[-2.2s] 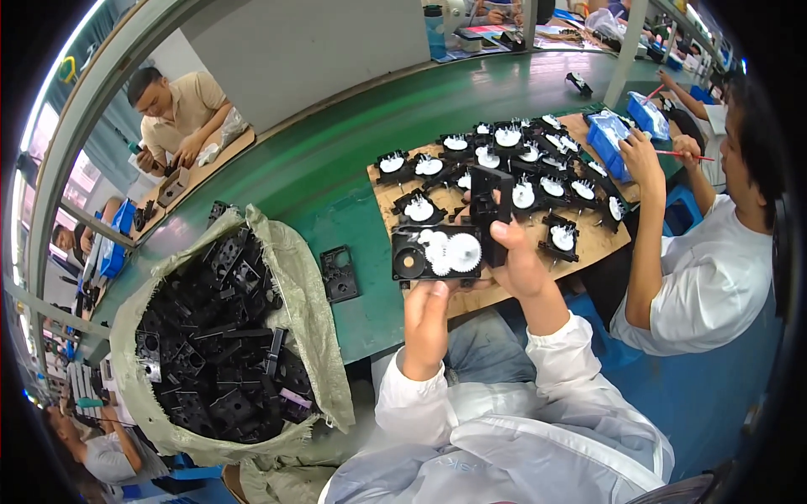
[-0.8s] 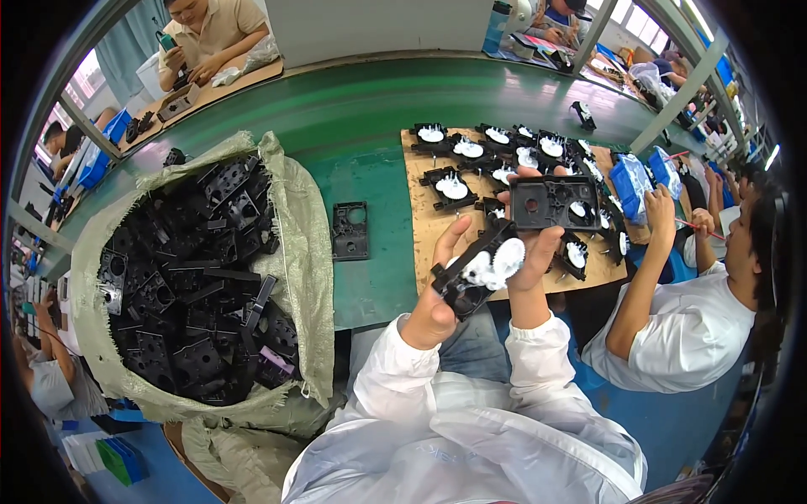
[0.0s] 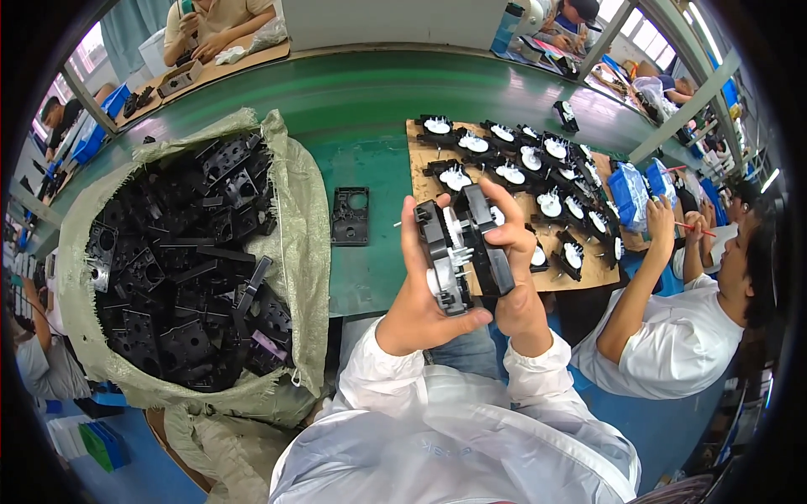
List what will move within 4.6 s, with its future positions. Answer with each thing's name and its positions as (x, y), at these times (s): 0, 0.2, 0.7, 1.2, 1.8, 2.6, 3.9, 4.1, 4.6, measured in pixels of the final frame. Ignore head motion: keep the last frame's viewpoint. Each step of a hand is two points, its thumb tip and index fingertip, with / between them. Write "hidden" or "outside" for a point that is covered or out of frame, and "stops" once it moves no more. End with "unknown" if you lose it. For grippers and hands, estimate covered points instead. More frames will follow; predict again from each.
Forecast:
black gearbox base with white gears: (441, 256) (437, 258) (434, 253) (439, 249) (397, 264) (335, 86) (149, 143) stops
black plastic gearbox cover: (484, 239) (476, 245) (464, 242) (459, 240) (409, 271) (333, 81) (149, 141) stops
handful of black plastic covers: hidden hidden hidden hidden hidden hidden (79, 302) (69, 295) (257, 213)
left hand: (491, 317)/(406, 198) (493, 318)/(407, 200) (488, 310)/(408, 199) (494, 302)/(417, 203) (441, 309)/(403, 216) (355, 239)/(341, 205) (299, 300)/(308, 286) (305, 291)/(317, 277) (320, 273)/(332, 260)
right hand: (512, 292)/(489, 230) (507, 299)/(475, 238) (504, 294)/(466, 235) (502, 283)/(457, 232) (472, 235)/(459, 179) (380, 66)/(370, 70) (200, 239)/(182, 187) (224, 179)/(220, 120) (347, 194)/(316, 149)

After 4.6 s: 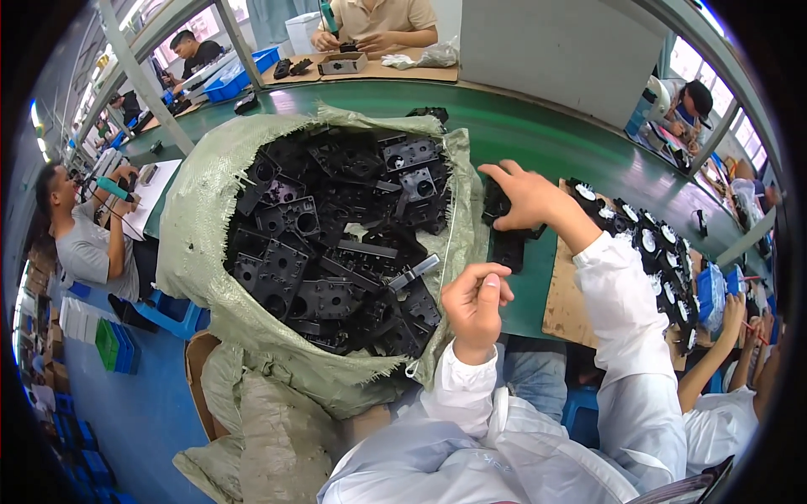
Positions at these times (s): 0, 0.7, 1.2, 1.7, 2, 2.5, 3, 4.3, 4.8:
handful of black plastic covers: (507, 208) (513, 223) (517, 233) stops
handful of black plastic covers: hidden (371, 172) (361, 169) (482, 129) (507, 186) (499, 188) (516, 198) stops
black plastic gearbox cover: hidden hidden hidden hidden hidden hidden (651, 262) (692, 371) (687, 355)
black gearbox base with white gears: (637, 320) (637, 320) (637, 320) (637, 320) (637, 320) (637, 320) (637, 320) (637, 320) (625, 346)
left hand: (494, 280)/(506, 273) (473, 287)/(486, 280) (451, 283)/(467, 278) (454, 272)/(471, 267) (510, 258)/(504, 232) (505, 258)/(500, 228) (568, 291)/(571, 246) (610, 340)/(602, 346) (615, 322)/(609, 332)
right hand: (509, 224)/(492, 176) (382, 195)/(385, 160) (388, 184)/(392, 167) (507, 162)/(498, 119) (528, 207)/(517, 167) (531, 237)/(519, 177) (618, 256)/(627, 212) (655, 396)/(670, 357) (646, 373)/(657, 335)

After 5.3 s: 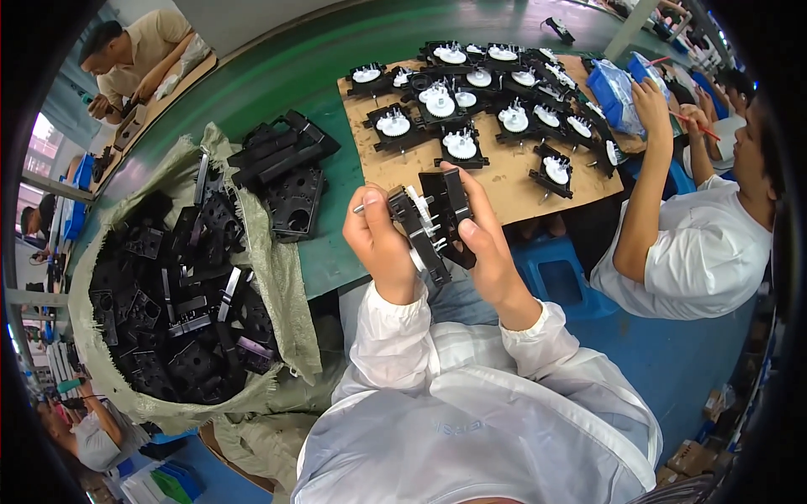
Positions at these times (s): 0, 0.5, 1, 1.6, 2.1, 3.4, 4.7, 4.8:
black plastic gearbox cover: (450, 217) (422, 225) (401, 240) (301, 234) (290, 48) (159, 151) stops
black gearbox base with white gears: (419, 234) (402, 237) (371, 250) (306, 233) (303, 50) (160, 153) stops
black plastic gearbox cover: hidden hidden hidden hidden hidden (560, 177) (406, 195) (406, 194)
black gearbox base with white gears: (460, 147) (460, 147) (460, 147) (460, 147) (460, 147) (460, 147) (348, 241) (347, 243)
left hand: (372, 194)/(391, 213) (370, 198)/(389, 218) (362, 204)/(383, 218) (340, 208)/(355, 193) (364, 206)/(361, 188) (455, 183)/(449, 192) (296, 225)/(325, 220) (296, 226)/(325, 220)
right hand: (464, 226)/(447, 169) (453, 223)/(432, 171) (433, 237)/(411, 184) (418, 175)/(394, 144) (320, 39)/(326, 21) (584, 158)/(547, 129) (454, 221)/(451, 186) (438, 220)/(441, 185)

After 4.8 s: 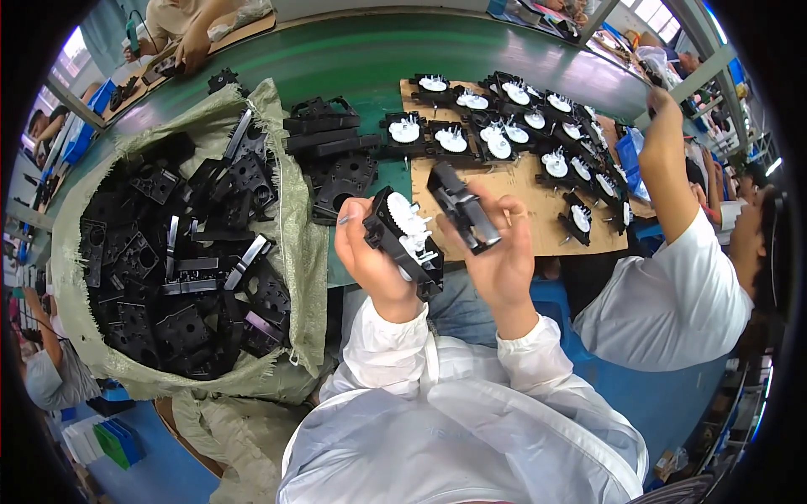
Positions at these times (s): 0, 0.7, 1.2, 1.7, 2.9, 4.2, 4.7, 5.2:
black plastic gearbox cover: (464, 208) (455, 222) (461, 221) (454, 224) (446, 230) (418, 242) (450, 280) (463, 224)
black gearbox base with white gears: (405, 239) (426, 240) (426, 235) (428, 237) (417, 241) (409, 248) (437, 272) (456, 208)
left hand: (351, 209)/(379, 212) (369, 211)/(398, 217) (381, 201)/(402, 208) (385, 197)/(405, 204) (386, 196)/(404, 196) (392, 202)/(415, 203) (444, 206)/(464, 211) (476, 256)/(435, 187)
right hand: (489, 239)/(497, 208) (477, 239)/(465, 204) (489, 254)/(470, 176) (488, 264)/(464, 177) (504, 258)/(466, 181) (476, 266)/(439, 199) (492, 230)/(458, 191) (513, 211)/(494, 161)

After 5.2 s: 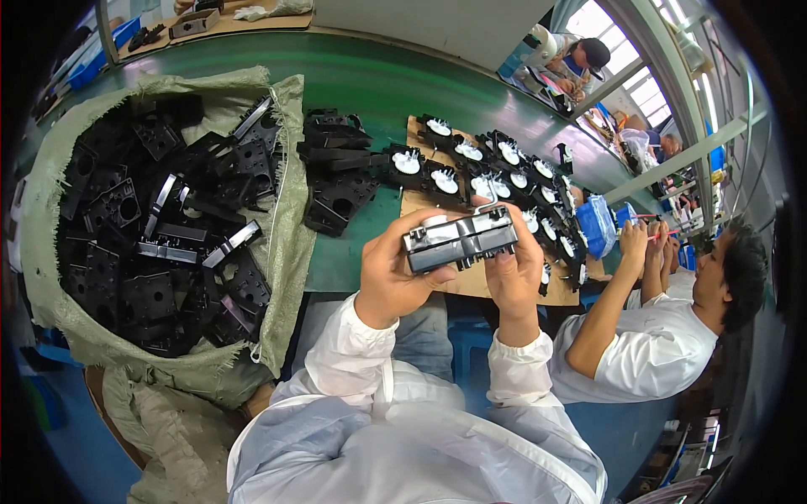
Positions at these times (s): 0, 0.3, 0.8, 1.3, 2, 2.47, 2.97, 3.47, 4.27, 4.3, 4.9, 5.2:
black plastic gearbox cover: (463, 247) (445, 218) (406, 88) (373, 66) stops
black gearbox base with white gears: (458, 233) (440, 210) (406, 92) (373, 69) stops
black plastic gearbox cover: hidden hidden hidden (332, 117) (530, 243) (602, 315) (596, 305) (560, 259) (540, 256) (540, 256) (519, 254) (505, 257)
black gearbox base with white gears: (545, 273) (545, 273) (545, 273) (545, 273) (545, 273) (545, 273) (515, 286) (482, 271) (489, 268) (489, 268) (492, 265) (479, 268)
left hand: (458, 281)/(435, 215) (449, 249)/(424, 205) (409, 234)/(411, 253) (419, 243)/(416, 266) (428, 264)/(447, 243) (513, 289)/(507, 284) (511, 268)/(506, 270) (457, 230)/(464, 242) (464, 229)/(469, 242) (465, 229)/(469, 243) (464, 238)/(468, 247) (458, 236)/(465, 243)
right hand: (496, 247)/(485, 205) (491, 226)/(480, 191) (423, 79)/(431, 89) (350, 153)/(320, 119) (459, 286)/(480, 240) (563, 330)/(564, 308) (562, 319)/(552, 298) (512, 277)/(494, 254) (507, 277)/(491, 255) (507, 277)/(491, 255) (500, 279)/(486, 256) (491, 280)/(484, 252)

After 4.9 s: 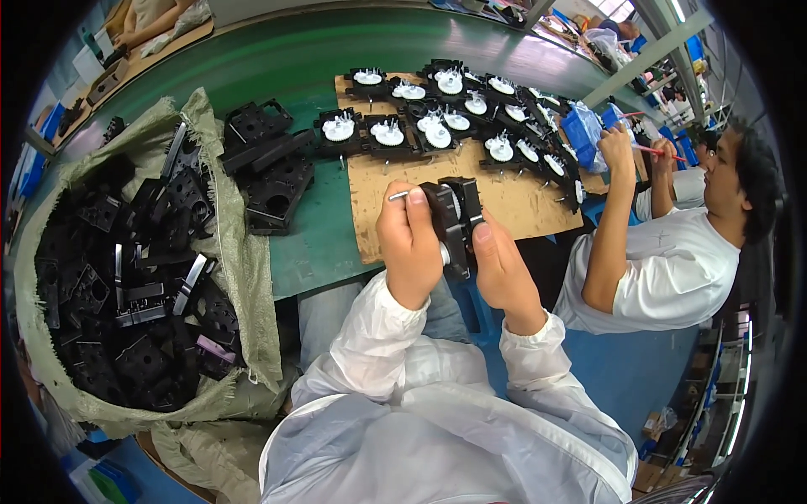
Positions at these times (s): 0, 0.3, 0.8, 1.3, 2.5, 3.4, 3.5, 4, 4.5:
black plastic gearbox cover: (467, 217) (440, 231) (412, 218) (396, 264) (230, 53) stops
black gearbox base with white gears: (448, 228) (434, 235) (410, 211) (413, 225) (231, 57) stops
black plastic gearbox cover: hidden hidden hidden (240, 130) (225, 111) (433, 90) (468, 120) (523, 142) (411, 205)
black gearbox base with white gears: (338, 129) (338, 129) (338, 129) (338, 129) (338, 129) (337, 128) (338, 124) (371, 133) (369, 212)
left hand: (419, 196)/(429, 204) (412, 195)/(424, 199) (449, 221)/(427, 183) (450, 249)/(431, 211) (369, 205)/(365, 186) (345, 159)/(346, 171) (342, 155)/(344, 167) (339, 154)/(335, 166) (309, 179)/(342, 176)
right hand: (477, 230)/(457, 205) (466, 235)/(452, 202) (461, 217)/(460, 171) (487, 215)/(463, 168) (304, 112)/(259, 109) (446, 156)/(429, 83) (459, 174)/(448, 107) (493, 172)/(474, 117) (410, 226)/(388, 169)

